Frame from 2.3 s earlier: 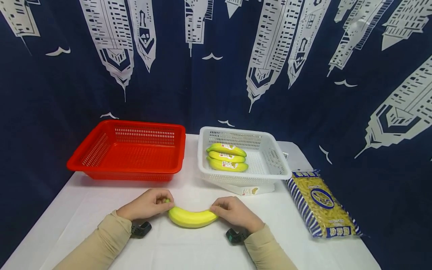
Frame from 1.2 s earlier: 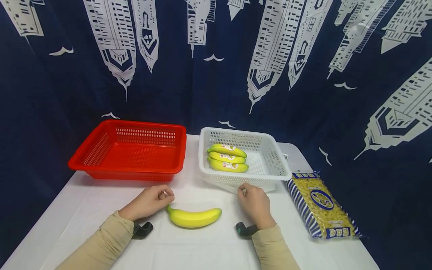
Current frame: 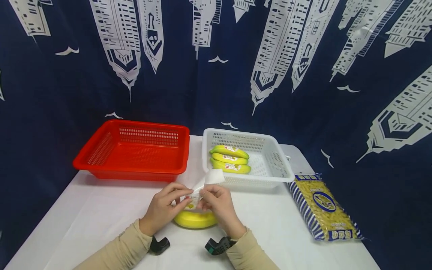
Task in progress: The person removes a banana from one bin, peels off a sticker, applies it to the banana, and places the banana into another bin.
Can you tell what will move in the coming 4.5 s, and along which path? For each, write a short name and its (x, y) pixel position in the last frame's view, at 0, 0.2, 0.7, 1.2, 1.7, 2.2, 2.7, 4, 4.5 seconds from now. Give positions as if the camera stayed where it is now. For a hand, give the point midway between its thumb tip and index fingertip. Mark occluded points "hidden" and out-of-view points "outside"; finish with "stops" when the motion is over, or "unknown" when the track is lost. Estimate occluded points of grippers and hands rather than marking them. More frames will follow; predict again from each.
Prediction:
white sticker backing strip: (208, 182) (198, 197) (198, 199) (198, 198) (205, 190) (210, 192) stops
printed fruit label sticker: (192, 202) (193, 204) (194, 206) (194, 206) (194, 201) (193, 201) (195, 202) (199, 212) (199, 218)
left hand: (196, 198) (196, 199) (199, 203) (197, 204) (192, 203) (193, 201) (191, 200) (195, 209) (196, 215)
right hand: (204, 194) (204, 199) (205, 201) (206, 200) (216, 190) (225, 187) (223, 186) (210, 207) (212, 218)

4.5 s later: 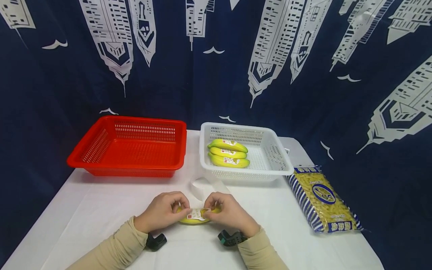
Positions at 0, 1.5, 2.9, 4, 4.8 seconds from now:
yellow banana: (195, 218) (196, 218) (196, 218) (196, 218) (223, 235)
printed fruit label sticker: (196, 214) (197, 214) (195, 214) (196, 215) (228, 232)
left hand: (193, 211) (199, 217) (197, 215) (197, 217) (208, 168)
right hand: (210, 214) (206, 209) (204, 214) (206, 218) (237, 234)

